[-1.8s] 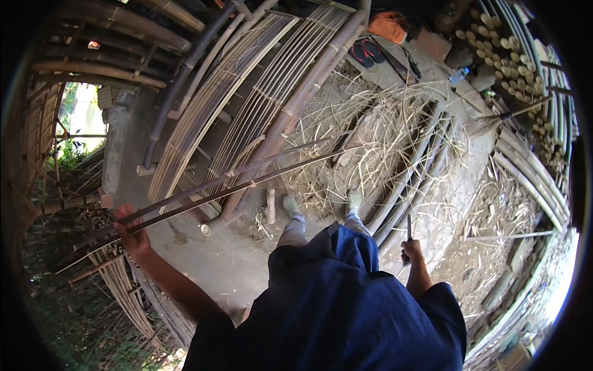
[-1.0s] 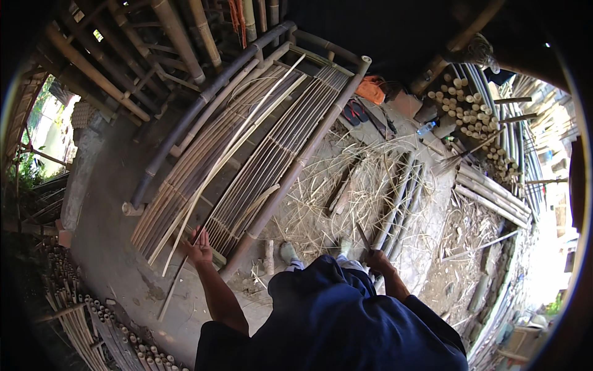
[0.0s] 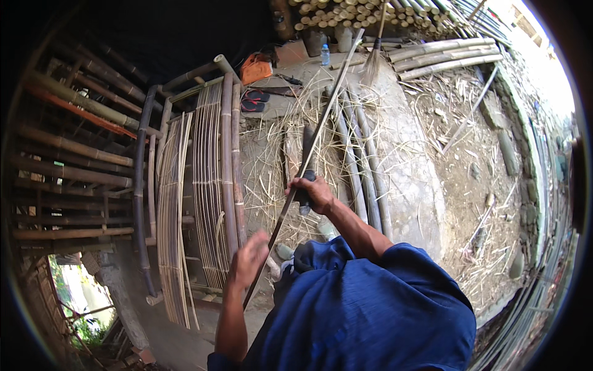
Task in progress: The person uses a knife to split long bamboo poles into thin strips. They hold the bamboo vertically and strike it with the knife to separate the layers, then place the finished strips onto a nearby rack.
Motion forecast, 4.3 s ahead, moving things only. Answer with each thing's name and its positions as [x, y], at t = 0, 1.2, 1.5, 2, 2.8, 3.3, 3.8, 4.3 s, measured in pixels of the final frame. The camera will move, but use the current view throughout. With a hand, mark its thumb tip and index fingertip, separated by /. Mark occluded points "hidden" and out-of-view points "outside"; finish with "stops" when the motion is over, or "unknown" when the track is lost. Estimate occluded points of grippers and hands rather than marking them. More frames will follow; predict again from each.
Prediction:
large knife: [307, 167] [256, 207] [278, 143] [307, 107] [369, 62] [256, 197] [301, 89] [369, 56]
long bamboo strip with dark skin: [301, 173] [265, 193] [267, 189] [284, 163] [272, 182] [262, 181] [276, 185] [301, 168]
left hand: [267, 249]/[266, 237] [274, 204]/[269, 196] [273, 242]/[267, 219] [264, 290]/[260, 265] [271, 267]/[263, 252] [281, 191]/[261, 178] [275, 289]/[259, 258] [254, 323]/[239, 299]
right hand: [295, 179]/[292, 182] [278, 211]/[291, 203] [291, 152]/[306, 156] [320, 118]/[333, 127] [377, 74]/[382, 90] [280, 204]/[292, 194] [318, 100]/[330, 117] [371, 56]/[375, 76]

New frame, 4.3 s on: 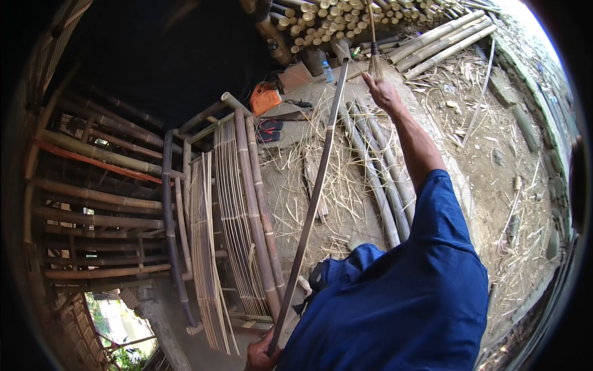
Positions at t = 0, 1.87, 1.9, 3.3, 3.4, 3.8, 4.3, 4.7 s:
large knife: [363, 72] [350, 63] [369, 56] [298, 125] [299, 123] [317, 131] [374, 115] [300, 212]
long bamboo strip with dark skin: [315, 199] [321, 202] [328, 206] [299, 206] [300, 197] [296, 205] [204, 198] [161, 297]
left hand: [280, 348]/[267, 326] [279, 351]/[277, 337] [278, 356]/[276, 342] [281, 255]/[296, 236] [297, 235]/[295, 218] [286, 267]/[283, 250] [208, 321]/[192, 300] [104, 323]/[97, 287]
right hand: [364, 72]/[374, 91] [366, 70]/[377, 87] [374, 64]/[384, 83] [315, 136]/[333, 138] [315, 133]/[335, 135] [329, 140]/[344, 142] [367, 108]/[375, 127] [292, 225]/[296, 232]

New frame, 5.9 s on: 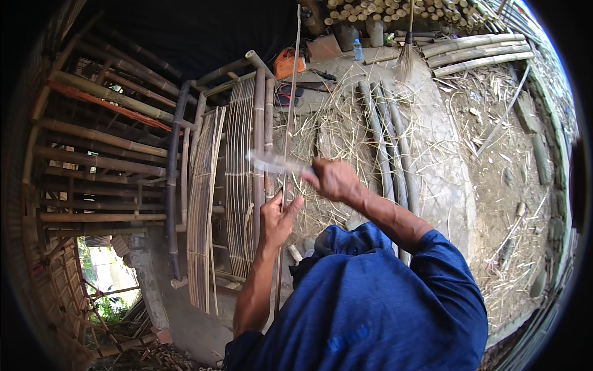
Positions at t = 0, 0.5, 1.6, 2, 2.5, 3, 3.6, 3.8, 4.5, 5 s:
large knife: [282, 165] [275, 184] [336, 90] [300, 140] [314, 115] [355, 72] [321, 164] [328, 142] [300, 184] [298, 156]
long bamboo strip with dark skin: [286, 167] [280, 169] [325, 157] [297, 150] [302, 159] [315, 172] [315, 173] [310, 176] [297, 169] [293, 171]
left hand: [301, 202]/[292, 187] [289, 228]/[285, 205] [295, 212]/[291, 191] [299, 162]/[307, 154] [293, 218]/[297, 206] [284, 261]/[290, 249] [301, 198]/[311, 204] [261, 232]/[264, 235] [308, 201]/[302, 186] [298, 226]/[294, 205]
right hand: [304, 171]/[322, 171] [298, 188]/[316, 182] [328, 112]/[329, 121] [319, 147]/[339, 139] [332, 122]/[352, 125] [367, 82]/[381, 98] [310, 187]/[313, 192] [321, 157]/[318, 162] [314, 192]/[331, 189] [315, 162]/[330, 162]

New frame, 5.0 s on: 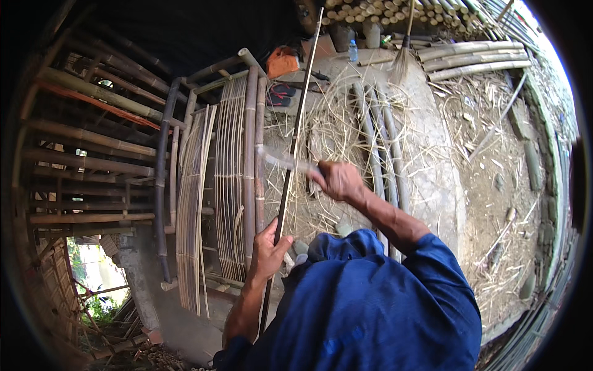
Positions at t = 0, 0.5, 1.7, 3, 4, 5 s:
large knife: [293, 164] [310, 112] [279, 163] [341, 161] [292, 206] [345, 108]
long bamboo strip with dark skin: [287, 181] [290, 184] [284, 156] [298, 185] [297, 196] [318, 200]
left hand: [293, 238]/[289, 216] [283, 272]/[276, 245] [285, 176]/[292, 177] [287, 212]/[296, 208] [309, 218]/[304, 213] [285, 300]/[282, 281]
right hand: [310, 172]/[325, 170] [328, 126]/[345, 134] [299, 174]/[317, 161] [327, 177]/[329, 181] [308, 215]/[322, 205] [356, 118]/[371, 130]

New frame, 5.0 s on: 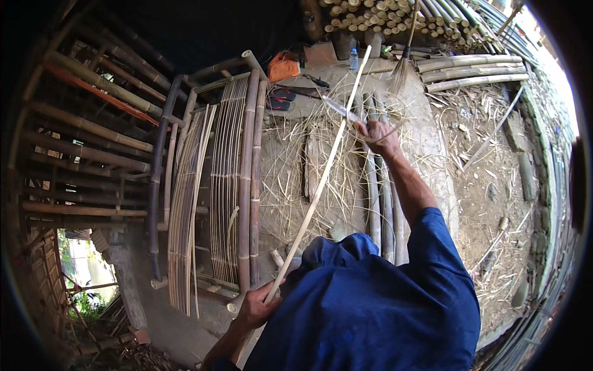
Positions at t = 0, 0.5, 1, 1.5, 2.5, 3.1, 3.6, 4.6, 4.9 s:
large knife: [344, 112] [325, 137] [309, 143] [363, 102] [325, 102] [284, 182] [283, 171] [338, 124] [301, 174]
long bamboo strip with dark skin: [316, 199] [315, 178] [300, 185] [316, 193] [298, 175] [289, 184] [284, 190] [314, 169] [306, 170]
left hand: [281, 299]/[278, 280] [280, 229]/[276, 211] [296, 212]/[303, 207] [272, 283]/[278, 273] [261, 280]/[269, 286] [296, 226]/[288, 204] [282, 267]/[276, 238] [306, 194]/[312, 188] [298, 201]/[303, 196]
right hand: [354, 122]/[368, 134] [316, 155]/[320, 165] [319, 153]/[338, 153] [372, 114]/[382, 120] [314, 110]/[315, 126] [301, 193]/[317, 194] [303, 177]/[319, 173] [320, 141]/[317, 147] [315, 184]/[333, 171]

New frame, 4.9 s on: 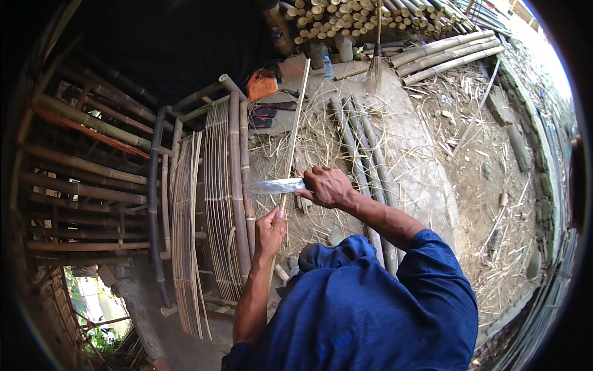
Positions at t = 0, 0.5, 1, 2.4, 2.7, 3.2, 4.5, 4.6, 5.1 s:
large knife: [282, 185] [293, 136] [340, 89] [277, 173] [239, 159] [202, 172] [193, 163] [197, 165] [211, 200]
long bamboo strip with dark skin: [286, 181] [287, 199] [280, 227] [190, 237] [222, 225] [195, 223] [185, 207] [192, 207] [202, 228]
left hand: [282, 212]/[287, 207] [276, 262]/[277, 254] [261, 293]/[262, 287] [164, 278]/[169, 268] [210, 267]/[215, 261] [189, 277]/[192, 282] [178, 246]/[183, 259] [186, 242]/[192, 254] [208, 244]/[208, 250]
right hand: [296, 193]/[313, 179] [310, 148]/[328, 148] [351, 99]/[366, 115] [269, 187]/[271, 192] [232, 172]/[235, 176] [199, 184]/[202, 187] [191, 171]/[196, 174] [196, 173]/[202, 176] [215, 196]/[215, 193]

